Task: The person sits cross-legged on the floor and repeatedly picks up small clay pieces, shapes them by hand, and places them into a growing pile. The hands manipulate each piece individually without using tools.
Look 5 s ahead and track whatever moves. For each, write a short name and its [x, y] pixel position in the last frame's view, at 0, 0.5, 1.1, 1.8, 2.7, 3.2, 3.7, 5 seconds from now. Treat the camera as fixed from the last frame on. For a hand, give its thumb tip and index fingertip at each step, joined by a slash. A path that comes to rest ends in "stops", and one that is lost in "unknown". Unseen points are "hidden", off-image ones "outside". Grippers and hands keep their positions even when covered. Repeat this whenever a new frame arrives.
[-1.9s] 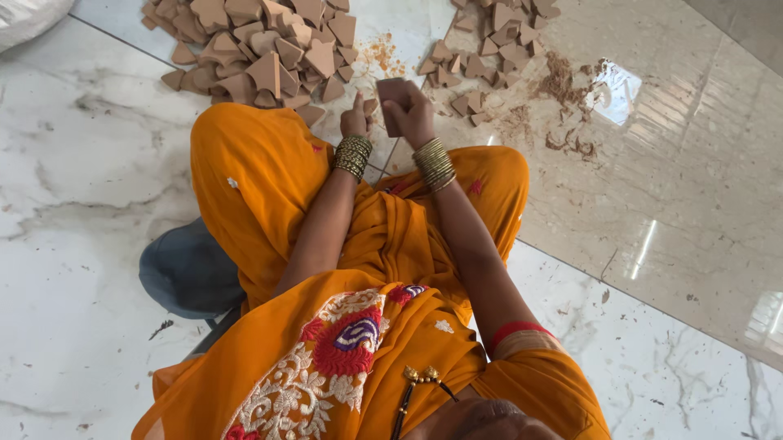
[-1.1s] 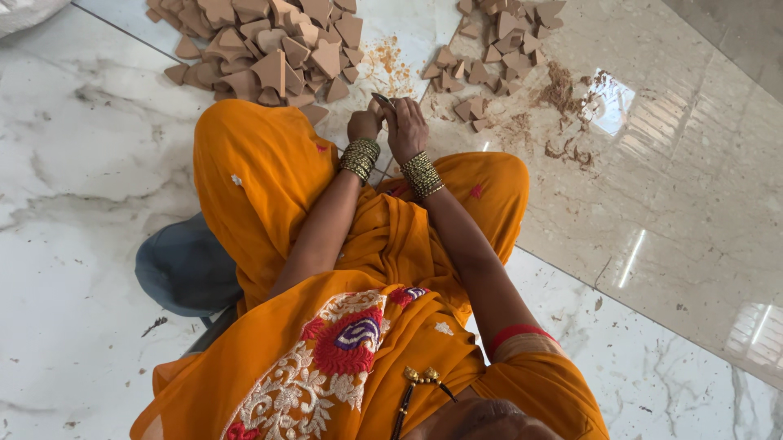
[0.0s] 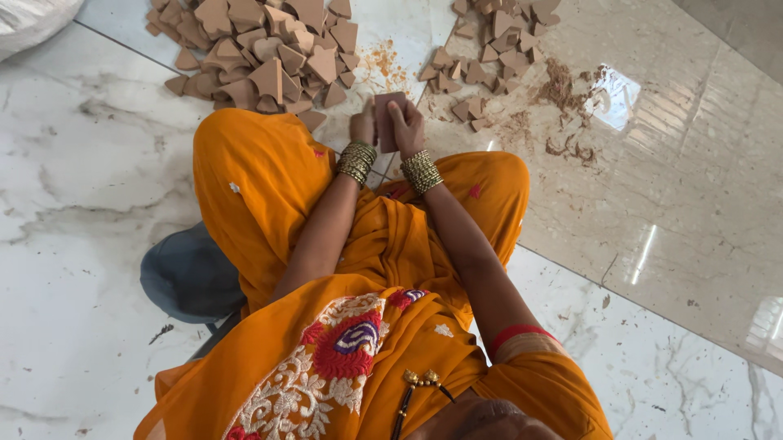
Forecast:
small tan clay piece: [371, 106] [381, 113] [393, 121] [386, 119] [389, 123] [385, 123] [387, 126] [377, 124]
left hand: [370, 80]/[384, 114] [385, 88]/[394, 122] [393, 92]/[400, 125] [382, 86]/[389, 122] [392, 85]/[396, 130] [390, 93]/[398, 123] [395, 95]/[400, 126] [385, 86]/[377, 84]
right hand: [385, 83]/[384, 94] [395, 84]/[398, 100] [414, 75]/[407, 86] [393, 80]/[386, 100] [387, 83]/[381, 112] [387, 88]/[390, 110] [391, 87]/[395, 108] [389, 90]/[396, 100]

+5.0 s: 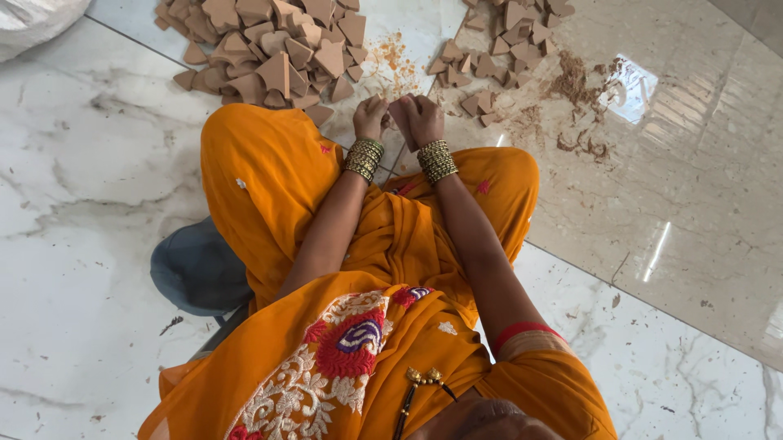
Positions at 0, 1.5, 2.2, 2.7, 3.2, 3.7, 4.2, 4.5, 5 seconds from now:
brown sandpaper sheet: [400, 121] [404, 117] [407, 121] [407, 127] [466, 103] [446, 125] stops
left hand: [393, 80]/[386, 78] [388, 83]/[392, 76] [393, 89]/[397, 77] [314, 70]/[337, 50] [354, 84]/[372, 77] [373, 90]/[389, 89] [378, 94]/[395, 92] [382, 94]/[398, 93] [386, 95]/[401, 95]
right hand: [397, 84]/[404, 94] [401, 77]/[403, 89] [401, 82]/[406, 90] [403, 95]/[410, 91] [490, 69]/[486, 86] [464, 95]/[478, 89] [468, 106]/[479, 107] [462, 108]/[477, 111] [452, 109]/[470, 115]

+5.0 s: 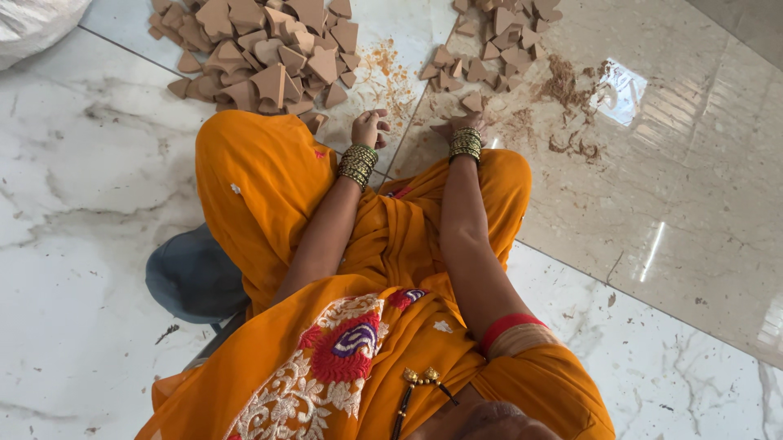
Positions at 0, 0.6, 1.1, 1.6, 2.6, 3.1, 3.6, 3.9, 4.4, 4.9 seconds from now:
brown sandpaper sheet: [443, 130] [404, 131] [396, 141] [398, 128] [394, 130] [390, 129] [400, 128] [400, 127] [403, 132] [397, 135]
small tan clay piece: hidden [391, 120] [384, 123] [376, 115] [376, 112] [372, 112] [383, 114] [384, 114] [390, 119] [390, 114]
left hand: [379, 101]/[394, 101] [382, 91]/[398, 96] [395, 110]/[385, 99] [368, 88]/[385, 93] [374, 96]/[380, 83] [366, 91]/[366, 78] [380, 93]/[375, 78] [380, 90]/[376, 76] [373, 84]/[373, 69] [392, 83]/[391, 79]
right hand: [445, 114]/[463, 119] [391, 83]/[397, 109] [376, 112]/[387, 96] [381, 89]/[378, 91] [383, 85]/[385, 98] [379, 87]/[379, 103] [385, 88]/[381, 98] [387, 85]/[387, 100] [387, 89]/[387, 99] [396, 89]/[404, 92]

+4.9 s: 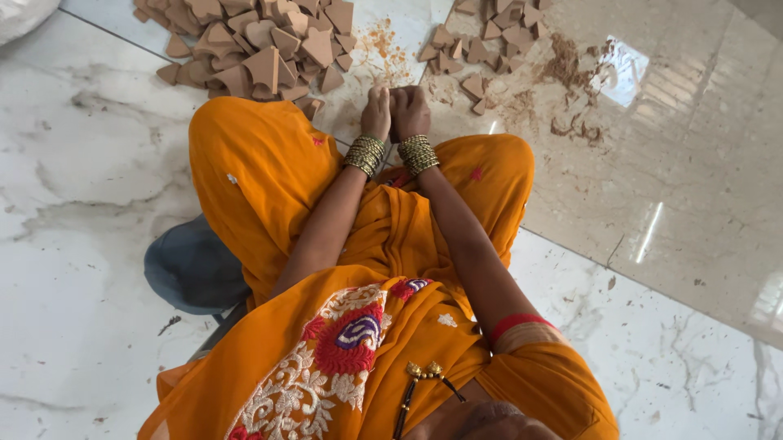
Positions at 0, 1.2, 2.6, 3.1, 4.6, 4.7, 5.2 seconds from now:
brown sandpaper sheet: [395, 120] [420, 91] [413, 104] [394, 111] [383, 100] stops
small tan clay piece: [388, 98] hidden hidden hidden hidden [354, 95] [354, 95]
triangular tan clay piece: [472, 86] [472, 86] [377, 95] [365, 92] [369, 106] [376, 110] [365, 103]
left hand: [389, 66]/[388, 61] [335, 61]/[337, 67] [370, 59]/[390, 82] [366, 56]/[379, 95] [363, 66]/[370, 97] [375, 73]/[371, 100] [347, 57]/[372, 97]
right hand: [394, 71]/[401, 75] [425, 77]/[434, 85] [401, 59]/[393, 69] [375, 77]/[386, 89] [378, 82]/[380, 79] [374, 87]/[376, 84] [378, 82]/[383, 79]

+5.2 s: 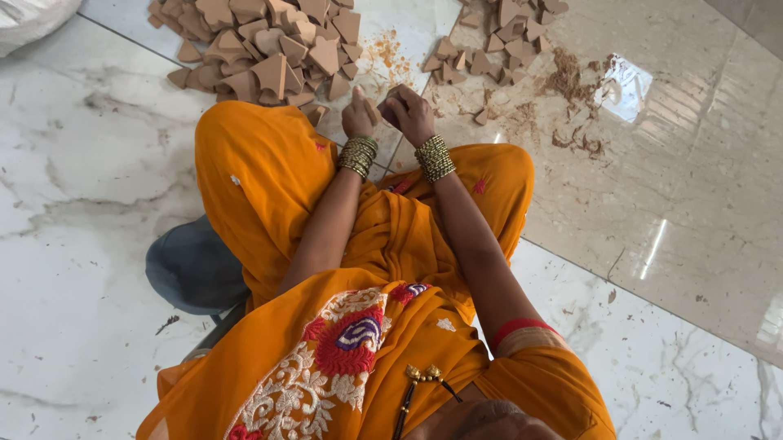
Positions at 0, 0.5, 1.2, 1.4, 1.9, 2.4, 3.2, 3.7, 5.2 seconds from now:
brown sandpaper sheet: [389, 111] [393, 122] [386, 135] [385, 135] [386, 132] [391, 129] [396, 125] [402, 126] [404, 121]
triangular tan clay piece: [369, 111] [368, 113] [364, 104] [365, 103] [372, 102] [372, 105] [383, 94] [384, 109] [390, 116]
left hand: [353, 66]/[376, 106] [341, 70]/[361, 80] [346, 63]/[354, 44] [354, 60]/[355, 43] [363, 63]/[364, 47] [362, 64]/[366, 48] [382, 71]/[382, 50] [384, 72]/[363, 42] [387, 77]/[401, 74]
right hand: [383, 91]/[388, 88] [385, 87]/[388, 85] [372, 97]/[378, 104] [379, 95]/[386, 105] [381, 93]/[388, 103] [388, 86]/[395, 94] [393, 85]/[399, 92] [400, 86]/[408, 94] [396, 77]/[396, 90]

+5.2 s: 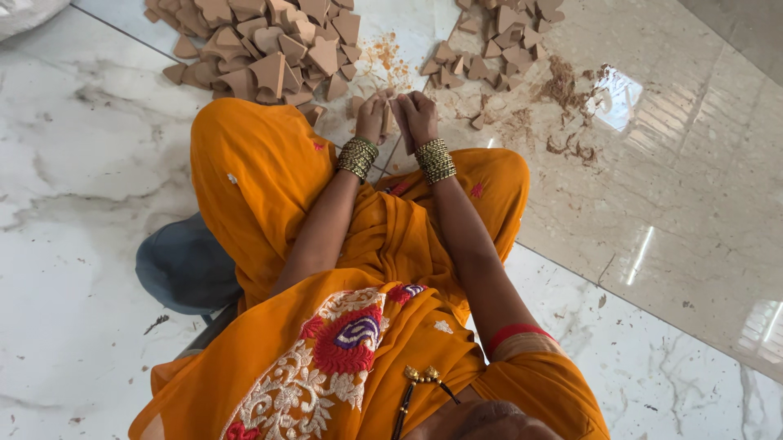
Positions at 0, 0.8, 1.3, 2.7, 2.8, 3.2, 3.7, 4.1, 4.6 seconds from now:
brown sandpaper sheet: [401, 123] [412, 124] [424, 114] [393, 125] [390, 125] [412, 121] [401, 123] stops
small angular tan clay piece: [449, 77] [449, 77] [446, 79] [380, 107] [379, 108] [371, 102] [386, 113] [381, 111] [389, 111]
left hand: [385, 80]/[398, 77] [300, 76]/[328, 60] [317, 76]/[335, 72] [386, 78]/[393, 90] [379, 74]/[389, 86] [365, 72]/[385, 94] [387, 77]/[393, 110] [379, 77]/[387, 108] [388, 79]/[396, 111]
right hand: [394, 79]/[394, 92] [413, 82]/[420, 101] [422, 75]/[450, 42] [380, 88]/[382, 79] [379, 91]/[379, 80] [415, 62]/[401, 85] [390, 80]/[397, 93] [389, 84]/[396, 89] [395, 80]/[403, 86]

